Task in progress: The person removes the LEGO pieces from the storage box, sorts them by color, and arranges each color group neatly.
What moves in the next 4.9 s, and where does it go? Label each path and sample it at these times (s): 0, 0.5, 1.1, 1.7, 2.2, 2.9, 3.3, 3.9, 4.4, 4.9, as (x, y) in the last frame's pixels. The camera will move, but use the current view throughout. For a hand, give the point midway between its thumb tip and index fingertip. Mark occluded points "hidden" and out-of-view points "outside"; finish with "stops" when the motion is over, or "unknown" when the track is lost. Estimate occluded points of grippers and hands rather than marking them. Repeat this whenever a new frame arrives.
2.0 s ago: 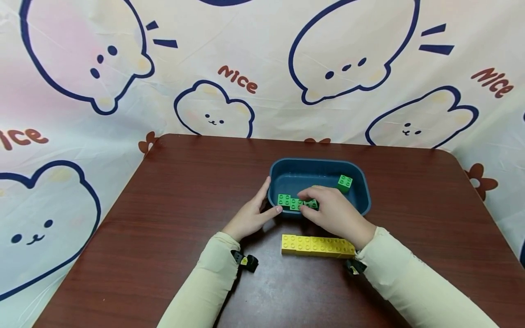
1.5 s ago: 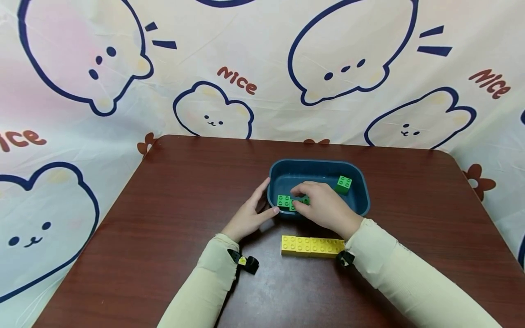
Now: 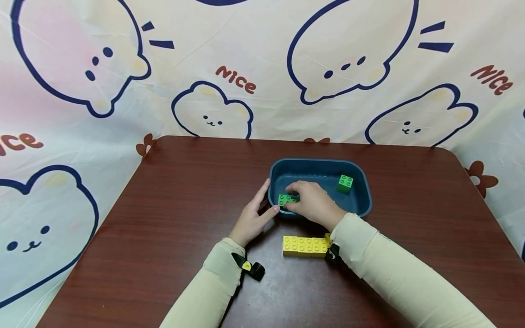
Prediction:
green square LEGO brick: (284, 200) (284, 200) (285, 199) (285, 195) (288, 194) (292, 198) (292, 205) (290, 221) (288, 235) (288, 247)
right hand: (279, 199) (279, 201) (280, 200) (280, 195) (282, 194) (287, 198) (288, 206) (287, 221) (284, 235) (282, 248)

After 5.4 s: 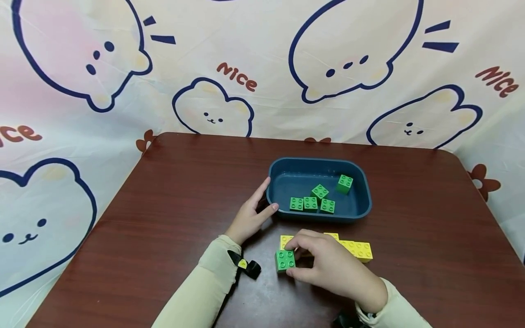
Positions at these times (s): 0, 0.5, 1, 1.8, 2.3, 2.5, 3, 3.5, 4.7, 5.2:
green square LEGO brick: (285, 261) (285, 265) (286, 264) (284, 270) stops
right hand: (280, 264) (280, 269) (281, 267) (279, 274) (279, 278) (280, 277) (281, 278) (281, 274) (283, 247) (295, 228)

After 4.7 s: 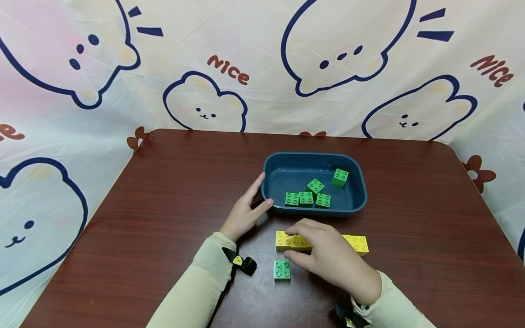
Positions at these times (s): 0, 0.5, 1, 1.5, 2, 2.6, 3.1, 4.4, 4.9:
right hand: (279, 244) (290, 225) (297, 216) (307, 211) (312, 208) (329, 197) (323, 197) (324, 193) (326, 193)

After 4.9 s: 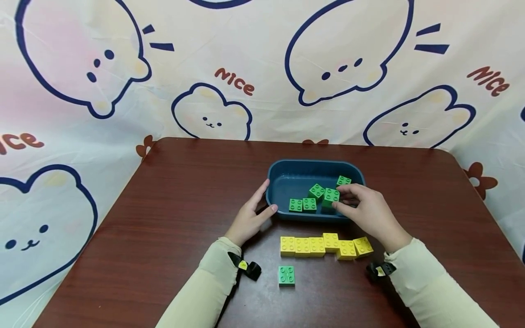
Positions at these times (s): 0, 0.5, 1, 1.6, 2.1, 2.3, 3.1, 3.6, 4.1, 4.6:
green square LEGO brick: (331, 198) (332, 199) (328, 206) (317, 225) (312, 236) (309, 240) (306, 259) (307, 262) (305, 268) (305, 272)
right hand: (329, 198) (330, 200) (328, 208) (317, 226) (311, 239) (307, 242) (305, 263) (305, 267) (303, 272) (303, 276)

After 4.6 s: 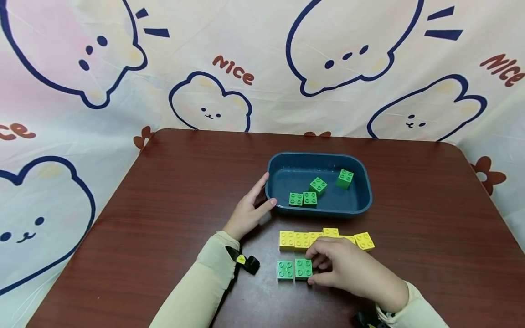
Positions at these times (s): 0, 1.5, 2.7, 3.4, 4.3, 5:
right hand: (301, 272) (299, 275) (299, 271) (306, 253) (312, 215) (321, 186)

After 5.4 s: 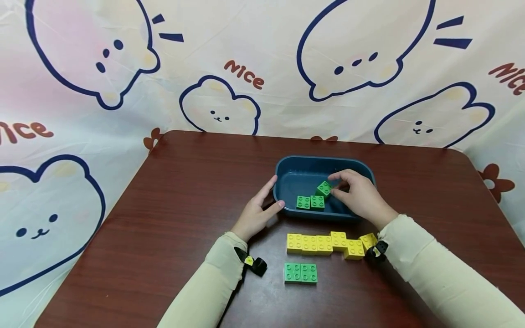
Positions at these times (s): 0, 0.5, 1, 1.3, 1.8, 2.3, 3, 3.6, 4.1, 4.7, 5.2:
green square LEGO brick: (325, 190) (325, 190) (326, 191) (325, 193) (323, 194) (324, 190) (333, 203) (341, 219) (340, 227) (339, 243) (335, 258)
right hand: (325, 185) (323, 188) (322, 189) (322, 191) (320, 194) (321, 189) (331, 204) (341, 222) (339, 231) (338, 248) (336, 262)

